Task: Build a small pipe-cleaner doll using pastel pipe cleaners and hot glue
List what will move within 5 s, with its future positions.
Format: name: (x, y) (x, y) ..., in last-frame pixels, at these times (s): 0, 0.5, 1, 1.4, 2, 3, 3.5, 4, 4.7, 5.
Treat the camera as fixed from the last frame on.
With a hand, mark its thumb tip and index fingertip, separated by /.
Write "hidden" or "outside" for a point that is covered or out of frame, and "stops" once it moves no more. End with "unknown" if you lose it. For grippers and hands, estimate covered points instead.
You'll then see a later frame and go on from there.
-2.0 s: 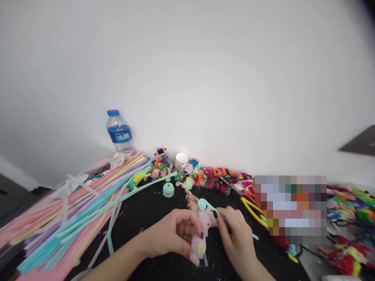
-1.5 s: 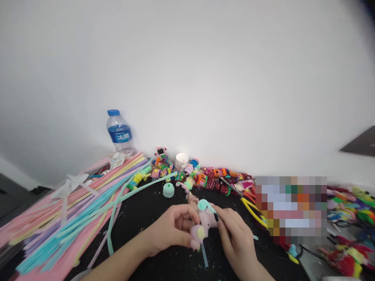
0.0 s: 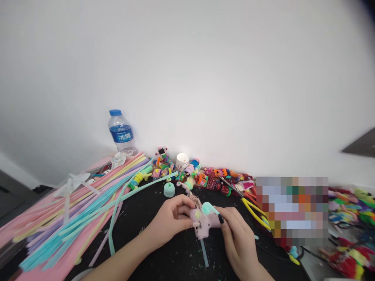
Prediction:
small pink pipe-cleaner doll body: (196, 215) (196, 219) (197, 219) (196, 220) (197, 223) (198, 225) (198, 226) (197, 224) stops
mint pipe cleaner with coiled end: (208, 208) (209, 214) (203, 218) (202, 219) (201, 226) (204, 224) (204, 225) (202, 224) stops
left hand: (199, 226)/(194, 210) (201, 231)/(195, 213) (200, 229)/(196, 213) (198, 228)/(196, 214) (195, 229)/(200, 219) (202, 236)/(199, 222) (205, 239)/(199, 223) (202, 235)/(199, 223) (200, 230)/(198, 221) (197, 230)/(198, 222)
right hand: (223, 220)/(213, 212) (222, 223)/(214, 229) (218, 226)/(213, 233) (216, 226)/(215, 239) (212, 231)/(204, 224) (214, 228)/(204, 219) (213, 228)/(203, 219) stops

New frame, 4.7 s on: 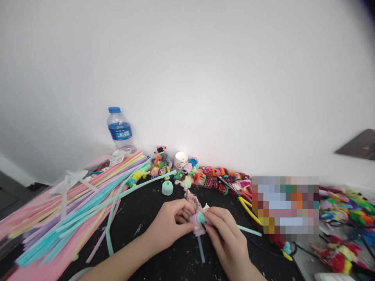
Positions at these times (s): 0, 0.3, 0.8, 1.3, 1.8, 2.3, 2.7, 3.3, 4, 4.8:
small pink pipe-cleaner doll body: (195, 219) (195, 220) (194, 221) (195, 218) (196, 217) (196, 221) (196, 219) (196, 217) (190, 208) (170, 179)
mint pipe cleaner with coiled end: (202, 218) (200, 219) (199, 222) (201, 218) (199, 219) (199, 222) (197, 221) (198, 220) (193, 208) (171, 175)
left hand: (198, 227)/(195, 218) (194, 227)/(195, 219) (192, 228)/(194, 220) (196, 227)/(196, 216) (199, 227)/(196, 212) (198, 225)/(196, 217) (200, 230)/(199, 216) (199, 228)/(198, 215) (193, 207)/(192, 205) (163, 181)/(166, 176)
right hand: (210, 226)/(202, 217) (209, 225)/(201, 219) (207, 225)/(199, 221) (208, 227)/(202, 217) (209, 223)/(201, 219) (209, 224)/(202, 224) (209, 223)/(202, 222) (210, 223)/(203, 222) (212, 225)/(202, 217) (219, 219)/(223, 191)

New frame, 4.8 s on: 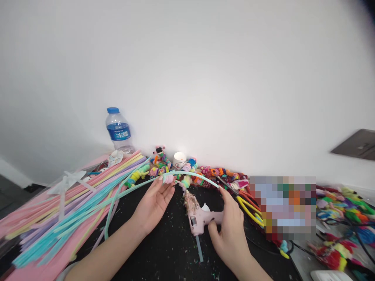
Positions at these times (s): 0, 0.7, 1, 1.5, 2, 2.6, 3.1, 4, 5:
pink hot glue gun: (199, 218) (199, 218) (199, 217) (219, 217) stops
small pink pipe-cleaner doll body: (168, 179) (168, 179) (174, 183) (182, 193) (184, 198) (184, 197) (184, 195) stops
mint pipe cleaner with coiled end: (169, 175) (168, 174) (172, 178) (183, 190) (185, 194) (185, 194) (184, 192) stops
left hand: (161, 181)/(164, 176) (162, 180)/(165, 177) (170, 183)/(170, 178) (180, 191)/(181, 187) (183, 195)/(185, 195) (182, 195)/(185, 195) (181, 193)/(184, 192) (180, 192)/(181, 187) (179, 192)/(180, 188)
right hand: (217, 218)/(221, 190) (212, 225)/(203, 199) (212, 224)/(203, 201) (210, 221)/(208, 222) (209, 222)/(209, 223) (209, 221)/(209, 225) (208, 222)/(208, 224) (205, 221)/(207, 225) (208, 222)/(210, 228)

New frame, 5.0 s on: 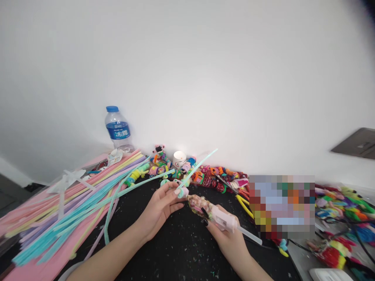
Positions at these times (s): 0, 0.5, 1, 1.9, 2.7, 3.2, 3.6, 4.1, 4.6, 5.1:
pink hot glue gun: (217, 215) (217, 215) (217, 215) (216, 214) (213, 218) (207, 205) (205, 208) stops
small pink pipe-cleaner doll body: (183, 193) (183, 195) (184, 194) (184, 193) (183, 191) (181, 190) (195, 220) (198, 224) (192, 210) (189, 206)
mint pipe cleaner with coiled end: (182, 189) (182, 193) (182, 191) (181, 190) (179, 189) (176, 189) (196, 221) (199, 226) (194, 210) (191, 206)
left hand: (179, 190)/(180, 187) (182, 192)/(181, 191) (180, 191)/(181, 190) (181, 191)/(179, 189) (180, 190)/(179, 188) (177, 188)/(176, 188) (194, 226)/(191, 217) (196, 231)/(193, 221) (192, 208)/(184, 203) (190, 204)/(182, 200)
right hand: (208, 221)/(209, 226) (207, 220)/(207, 221) (207, 220)/(208, 223) (208, 219)/(209, 225) (206, 223)/(210, 229) (217, 216)/(211, 195) (211, 218)/(208, 204) (213, 209)/(214, 216) (212, 215)/(210, 220) (208, 227)/(200, 225)

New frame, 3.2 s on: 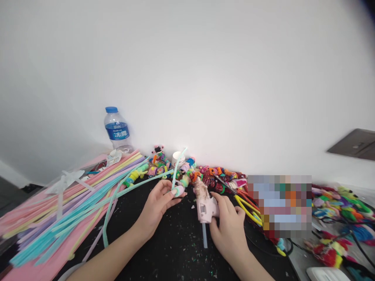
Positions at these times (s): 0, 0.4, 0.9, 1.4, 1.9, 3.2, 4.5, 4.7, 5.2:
small pink pipe-cleaner doll body: (179, 190) (193, 220) (196, 224) (190, 210) (188, 206) (189, 205) (192, 205) (193, 207) (195, 217)
mint pipe cleaner with coiled end: (175, 189) (194, 221) (197, 225) (193, 210) (190, 206) (190, 206) (191, 206) (192, 210) (195, 221)
left hand: (176, 189)/(174, 188) (192, 226)/(189, 217) (195, 231)/(192, 221) (190, 208)/(183, 203) (189, 204)/(181, 201) (190, 203)/(181, 204) (190, 205)/(186, 196) (192, 211)/(189, 199) (195, 226)/(193, 210)
right hand: (216, 216)/(210, 195) (210, 218)/(207, 204) (211, 209)/(212, 216) (211, 215)/(208, 220) (206, 227)/(198, 225) (201, 226)/(193, 219) (205, 227)/(196, 222) (205, 228)/(199, 224) (208, 223)/(205, 228)

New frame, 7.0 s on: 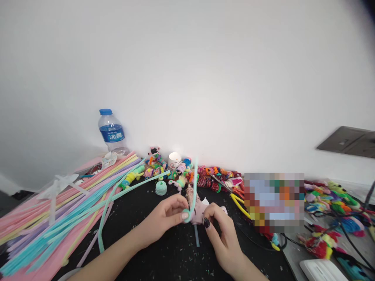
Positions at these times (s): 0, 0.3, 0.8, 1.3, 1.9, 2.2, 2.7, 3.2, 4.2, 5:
pink hot glue gun: (198, 208) (197, 208) (204, 208) (209, 209) (208, 209) (208, 209) (208, 209) (207, 209) (207, 210) (209, 208)
small pink pipe-cleaner doll body: (186, 215) (183, 201) (180, 195) (179, 195) (179, 195) (178, 194) (178, 192) (178, 192) (177, 191) (178, 195)
mint pipe cleaner with coiled end: (188, 216) (181, 199) (178, 194) (178, 193) (179, 194) (178, 193) (177, 192) (176, 192) (175, 191) (178, 194)
left hand: (189, 215)/(189, 212) (181, 199)/(180, 195) (177, 194)/(177, 190) (178, 193)/(177, 191) (177, 194)/(177, 192) (177, 193)/(177, 191) (176, 192)/(176, 189) (175, 192)/(175, 189) (175, 190)/(174, 188) (177, 194)/(176, 193)
right hand: (207, 222)/(205, 228) (209, 220)/(201, 201) (206, 212)/(202, 201) (201, 216)/(199, 215) (201, 214)/(197, 210) (201, 215)/(197, 206) (200, 215)/(197, 209) (200, 215)/(197, 212) (200, 216)/(198, 215) (200, 213)/(198, 209)

